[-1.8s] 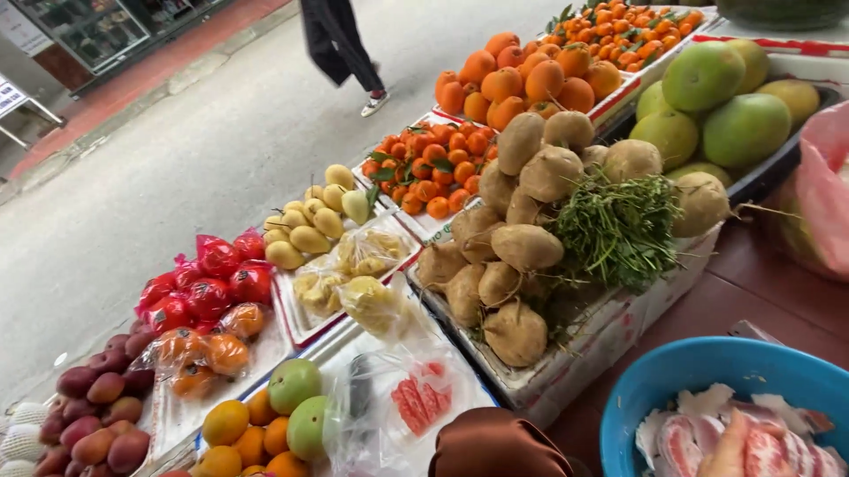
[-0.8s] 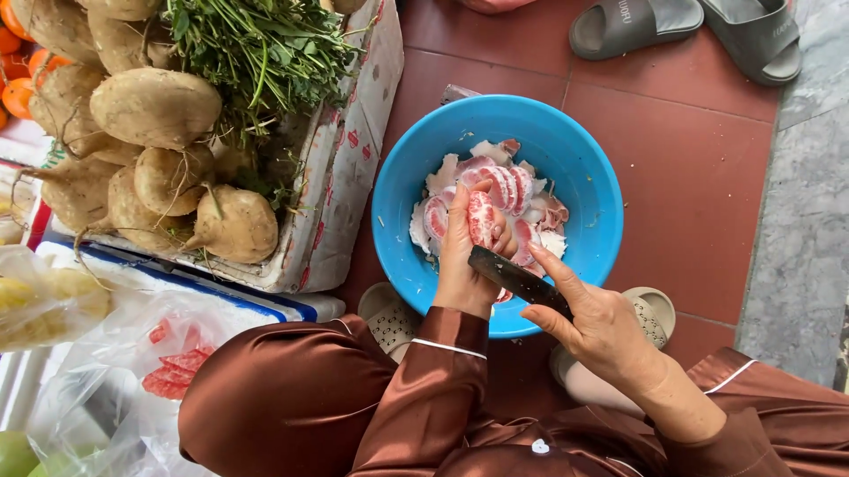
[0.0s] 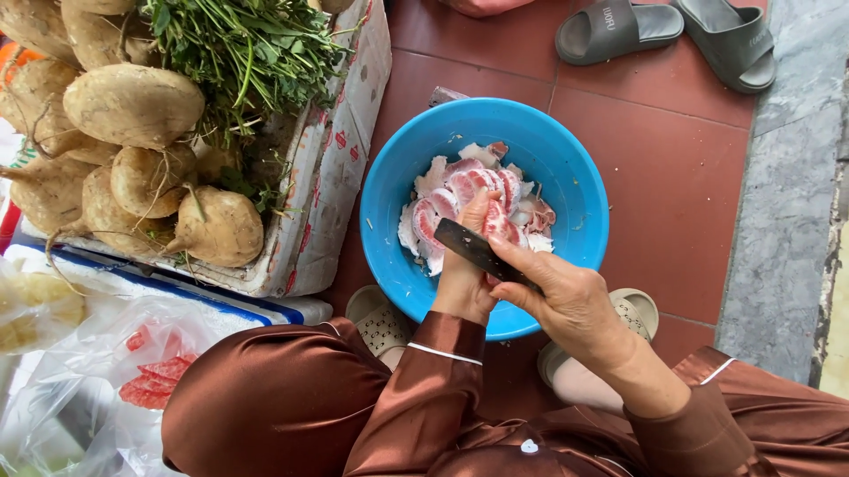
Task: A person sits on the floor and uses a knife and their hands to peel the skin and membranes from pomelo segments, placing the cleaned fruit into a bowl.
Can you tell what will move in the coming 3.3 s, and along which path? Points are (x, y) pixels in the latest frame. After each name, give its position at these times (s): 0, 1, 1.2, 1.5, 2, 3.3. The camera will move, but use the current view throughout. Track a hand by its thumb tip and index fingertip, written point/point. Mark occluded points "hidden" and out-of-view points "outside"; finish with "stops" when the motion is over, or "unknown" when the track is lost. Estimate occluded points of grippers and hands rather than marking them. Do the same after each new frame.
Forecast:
dark-bladed knife: (504, 265) (517, 278) (508, 264) (514, 258) (569, 259) (538, 291)
pink pomelo segment: (495, 225) (478, 214) (478, 215) (491, 223) (514, 242) (507, 241)
left hand: (489, 196)/(500, 199) (449, 196)/(479, 176) (467, 194)/(493, 176) (483, 191)/(502, 177) (499, 201)/(512, 184) (484, 228)/(492, 192)
right hand: (494, 293)/(491, 238) (513, 304)/(518, 236) (493, 283)/(499, 220) (502, 284)/(501, 235) (580, 247)/(561, 216) (543, 309)/(533, 238)

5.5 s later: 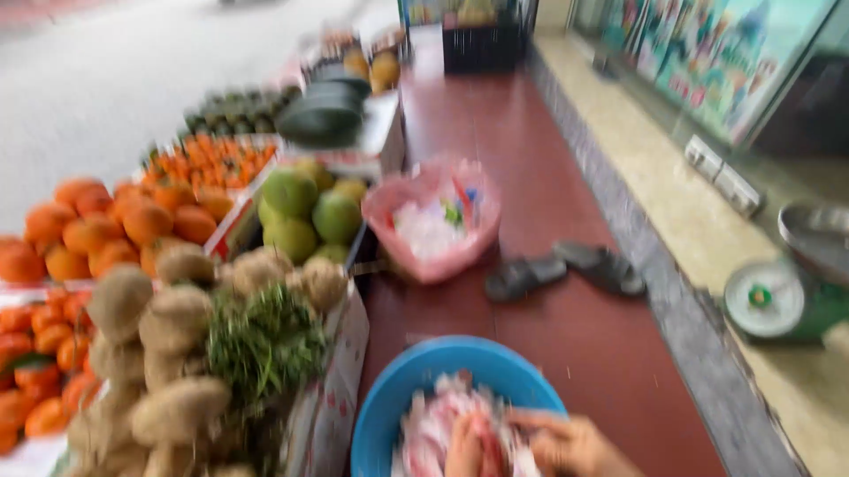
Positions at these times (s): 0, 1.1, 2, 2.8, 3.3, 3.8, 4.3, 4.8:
dark-bladed knife: hidden (603, 388) (508, 434) (504, 435) (498, 436) (493, 436) (490, 437) (482, 434)
pink pomelo segment: (488, 447) (481, 404) (471, 409) (479, 435) outside outside outside outside
left hand: (479, 431)/(487, 422) (451, 377)/(463, 359) (439, 380)/(446, 360) (443, 395)/(453, 370) unknown
right hand: (539, 448)/(515, 415) (583, 404)/(556, 365) (501, 434)/(487, 388) (500, 453)/(481, 405) unknown

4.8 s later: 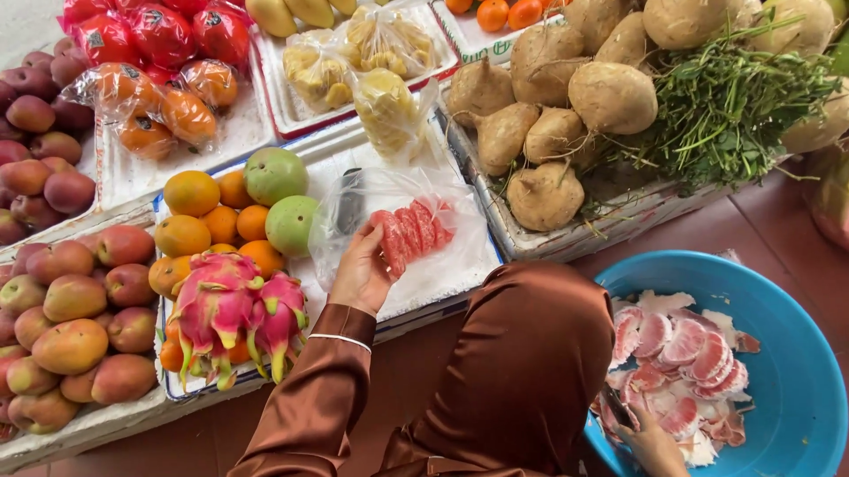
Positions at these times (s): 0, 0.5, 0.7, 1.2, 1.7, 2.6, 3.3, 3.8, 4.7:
dark-bladed knife: (620, 409) hidden hidden hidden hidden outside (636, 435) outside outside
left hand: (377, 227)/(379, 217) (374, 238)/(371, 227) (388, 235)/(382, 223) (397, 251)/(386, 230) (404, 256)/(390, 232) (390, 254)/(380, 224) (624, 222)/(669, 168) (645, 356)/(643, 344) (643, 383)/(634, 373)
right hand: (615, 429)/(630, 407) (742, 274)/(756, 249) (684, 297)/(687, 274) (683, 314)/(684, 294) (675, 320)/(678, 303) (666, 327)/(668, 314) (647, 452)/(672, 421) outside outside

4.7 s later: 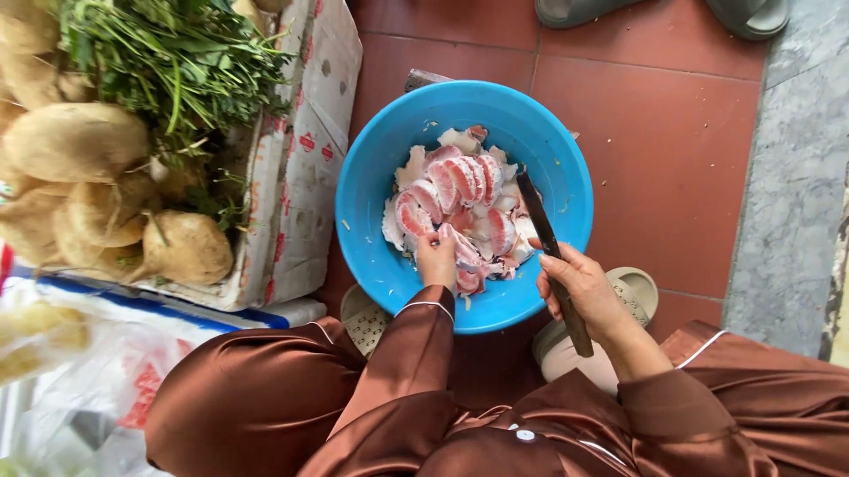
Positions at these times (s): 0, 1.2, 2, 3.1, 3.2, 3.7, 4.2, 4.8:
dark-bladed knife: (554, 262) (479, 300) (486, 314) (480, 294) (497, 299) (488, 259) (558, 246) (539, 308)
pomelo segment with white membrane: (459, 248) (392, 230) (395, 244) (440, 252) (438, 249) (451, 272) (469, 277) (460, 266)
left hand: (452, 239)/(445, 237) (354, 214)/(358, 204) (370, 209)/(379, 203) (423, 212)/(433, 212) (418, 211)/(428, 215) (457, 231)/(463, 233) (474, 238)/(486, 219) (465, 237)/(474, 229)
right hand: (548, 260)/(532, 244) (465, 303)/(451, 247) (480, 347)/(465, 275) (467, 328)/(472, 243) (479, 331)/(484, 249) (492, 291)/(478, 244) (563, 229)/(528, 196) (502, 230)/(501, 246)

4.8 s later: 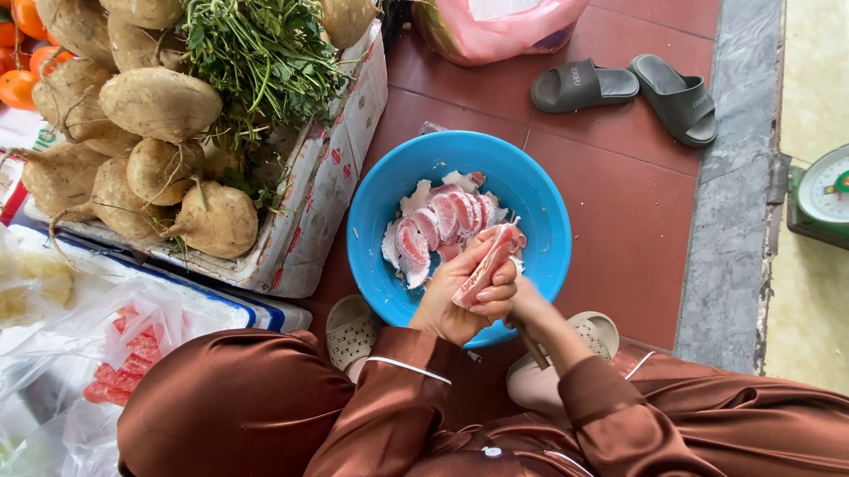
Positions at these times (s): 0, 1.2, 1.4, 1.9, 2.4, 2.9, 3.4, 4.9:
dark-bladed knife: (523, 331) (433, 295) stops
pomelo segment with white membrane: (486, 265) (495, 282) (498, 284) (502, 291) (510, 298) (511, 299) (510, 297) (493, 280)
left hand: (489, 243)/(498, 237) (498, 256)/(508, 235) (499, 258)/(510, 239) (507, 263)/(515, 250) (513, 273)/(519, 259) (519, 278)/(524, 260) (519, 271)/(526, 258) (499, 253)/(510, 240)
right hand: (504, 253)/(500, 267) (510, 246)/(512, 250) (512, 250)/(515, 256) (513, 249)/(516, 263) (514, 259)/(526, 272) (528, 265)/(531, 273) (530, 259)/(530, 269) (541, 260)/(540, 264)

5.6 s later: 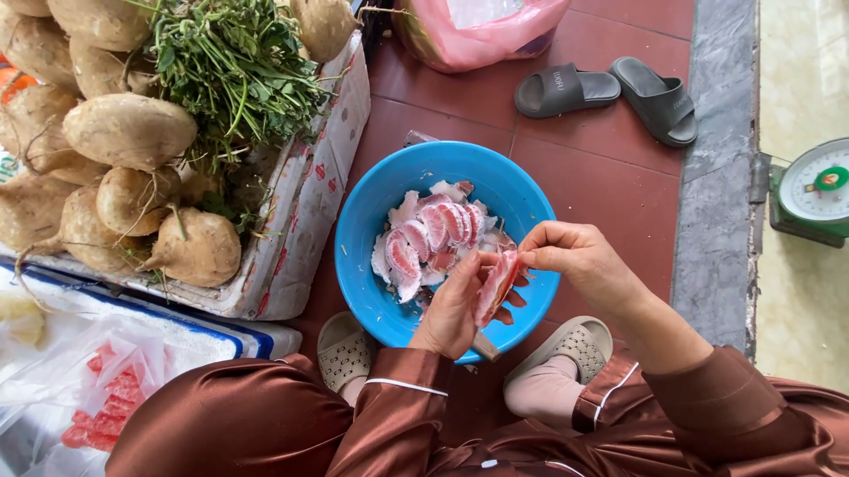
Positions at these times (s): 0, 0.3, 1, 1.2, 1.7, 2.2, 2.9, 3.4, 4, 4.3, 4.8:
pomelo segment with white membrane: (496, 286) (506, 274) (468, 258) (462, 253) (458, 254) (463, 257) (449, 255) (466, 261) (482, 267) (477, 268) (440, 251)
left hand: (481, 258)/(498, 259) (503, 265)/(510, 253) (448, 241)/(457, 230) (476, 248)/(459, 231) (468, 248)/(443, 231) (466, 248)/(442, 233) (438, 236)/(444, 246) (443, 233)/(460, 245) (486, 242)/(485, 254) (473, 238)/(472, 251) (429, 228)/(445, 223)
right hand: (526, 259)/(527, 265) (526, 259)/(524, 263) (484, 271)/(484, 263) (480, 272)/(478, 272) (474, 285)/(473, 278) (481, 286)/(480, 280) (474, 293)/(473, 295) (507, 271)/(507, 278) (499, 262)/(496, 254) (498, 250)/(498, 247) (519, 255)/(519, 246)

